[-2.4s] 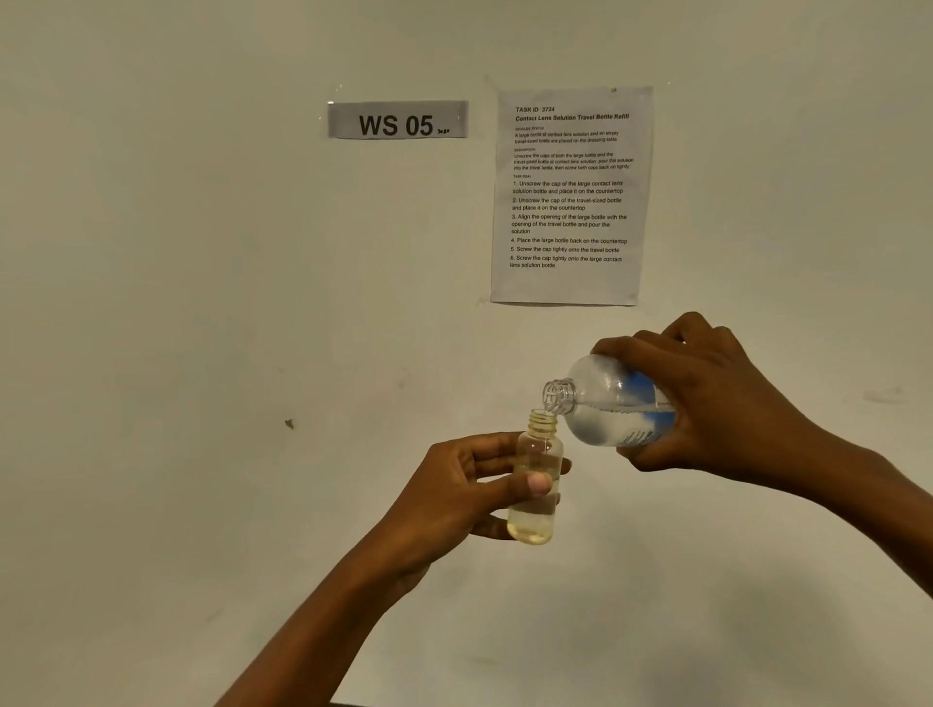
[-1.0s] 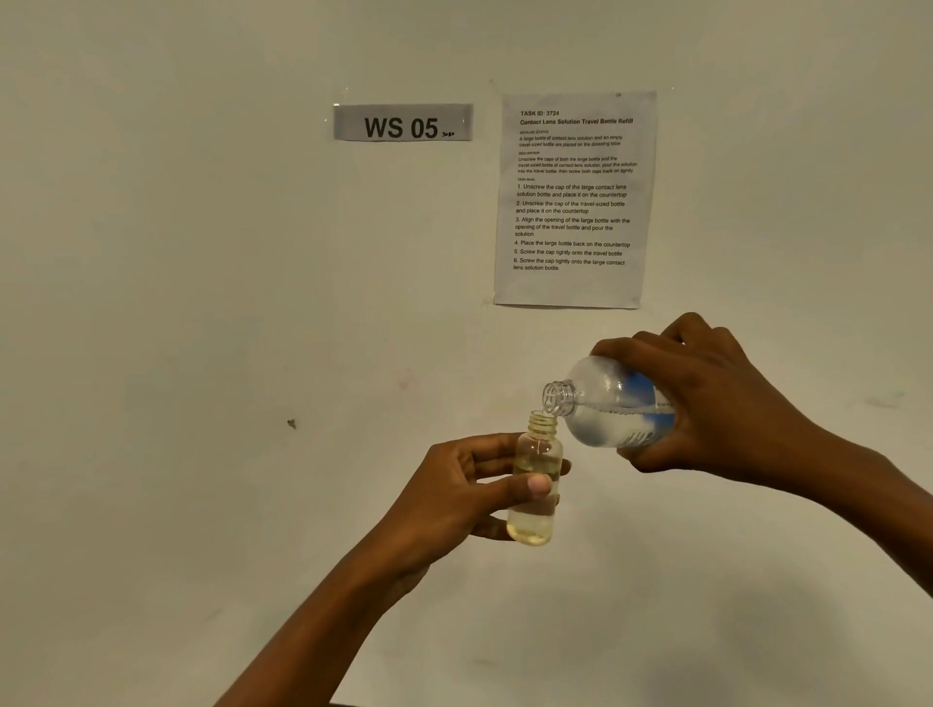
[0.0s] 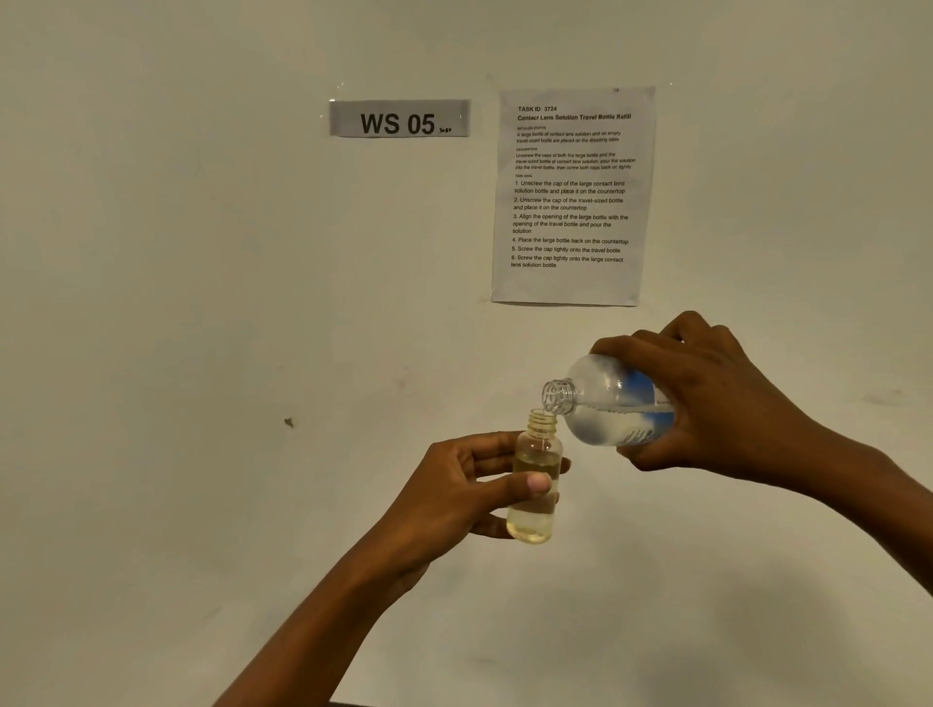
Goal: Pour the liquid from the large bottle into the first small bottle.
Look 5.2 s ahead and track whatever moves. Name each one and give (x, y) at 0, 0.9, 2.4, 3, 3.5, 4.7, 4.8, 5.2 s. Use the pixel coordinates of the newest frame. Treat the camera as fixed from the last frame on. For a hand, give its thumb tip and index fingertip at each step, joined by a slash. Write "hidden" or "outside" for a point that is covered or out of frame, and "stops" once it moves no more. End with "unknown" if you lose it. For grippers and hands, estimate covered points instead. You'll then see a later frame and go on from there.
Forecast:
large clear bottle with blue label: (628, 401) (630, 402) (626, 401) (627, 399) (629, 399) outside outside outside
small pale yellowish bottle: (535, 478) (535, 481) (531, 478) (531, 478) (534, 479) outside outside outside
left hand: (547, 478)/(555, 437) (548, 480)/(555, 439) (544, 474)/(552, 436) (545, 477)/(553, 433) (547, 475)/(555, 436) outside/(591, 679) outside outside
right hand: (614, 454)/(589, 352) (616, 458)/(591, 354) (609, 450)/(584, 349) (611, 450)/(583, 346) (614, 448)/(586, 345) outside/(637, 636) outside/(648, 693) outside

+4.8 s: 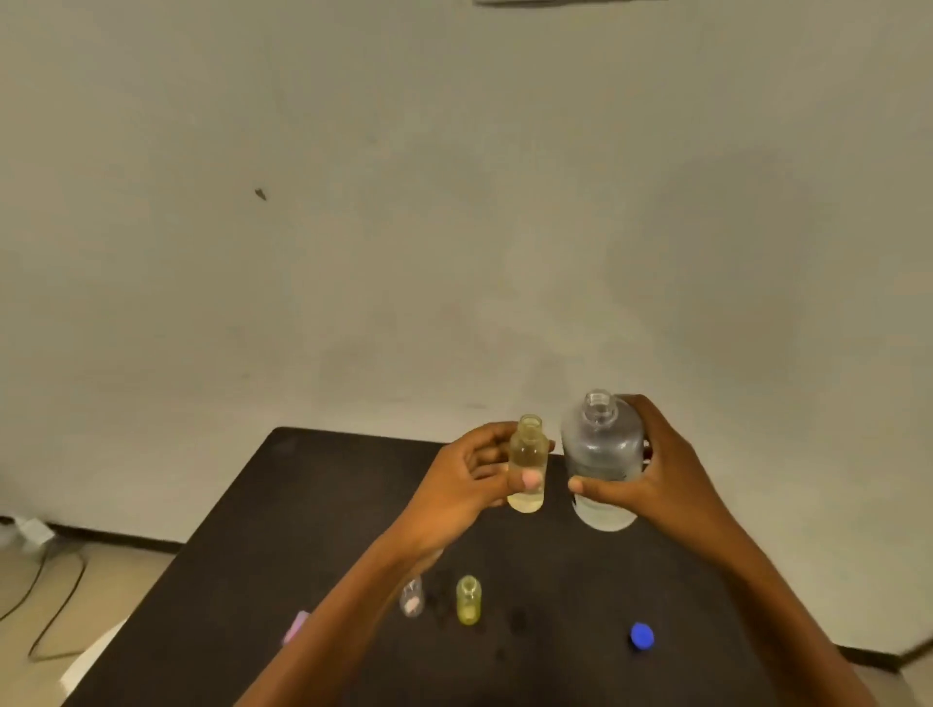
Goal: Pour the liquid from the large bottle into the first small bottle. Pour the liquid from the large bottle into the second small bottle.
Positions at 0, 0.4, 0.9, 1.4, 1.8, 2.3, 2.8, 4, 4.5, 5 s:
large clear bottle with blue label: (604, 458) (605, 597) (603, 627) (598, 638) (599, 639) (600, 640) (598, 632) (685, 82) outside outside
small pale yellowish bottle: (528, 465) (550, 576) (530, 615) (524, 604) (528, 604) (528, 604) (528, 604) hidden hidden hidden
small yellow bottle: (468, 601) (468, 601) (468, 601) (468, 601) (468, 601) (469, 596) (473, 560) (488, 96) (490, 83) (486, 82)
left hand: (542, 476)/(538, 426) (562, 598)/(553, 551) (543, 626)/(532, 594) (538, 612)/(518, 586) (527, 636)/(496, 605) (493, 598)/(450, 579) (488, 557)/(463, 539) (510, 63)/(519, 51) (513, 38)/(533, 32) (502, 40)/(531, 32)
right hand: (566, 484)/(589, 401) (574, 630)/(602, 554) (572, 654)/(603, 596) (567, 669)/(600, 607) (565, 672)/(598, 607) (569, 670)/(599, 607) (565, 657)/(599, 598) (606, 116)/outside (596, 68)/outside (574, 80)/outside

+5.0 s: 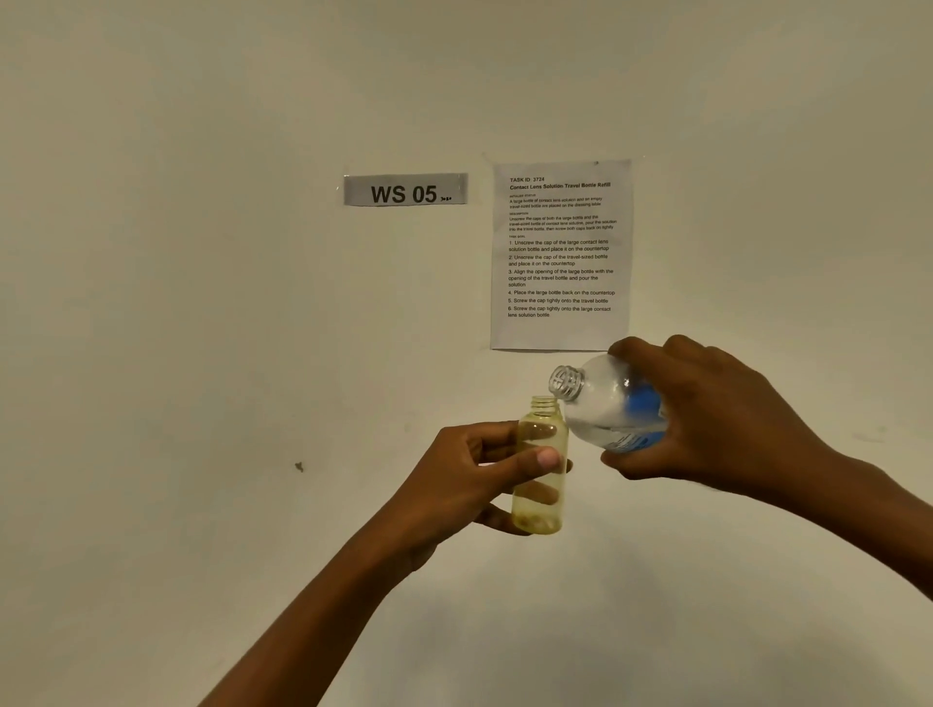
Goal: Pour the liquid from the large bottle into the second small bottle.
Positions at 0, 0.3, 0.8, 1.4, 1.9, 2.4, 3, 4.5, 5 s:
large clear bottle with blue label: (631, 408) (620, 410) (609, 407) (606, 408) (607, 415) (608, 413) (610, 415) stops
small yellow bottle: (541, 466) (531, 473) (524, 478) (524, 477) (527, 486) (527, 486) (530, 488) stops
left hand: (555, 454)/(563, 433) (544, 461)/(552, 437) (538, 465)/(548, 444) (536, 466)/(542, 444) (539, 473)/(547, 453) (539, 473)/(547, 453) (542, 475)/(551, 455) stops
right hand: (597, 465)/(597, 362) (593, 458)/(585, 362) (592, 459)/(575, 363) (587, 457)/(570, 357) (594, 461)/(568, 365) (595, 459)/(569, 366) (599, 462)/(571, 369) (604, 466)/(571, 373) (604, 471)/(572, 378)

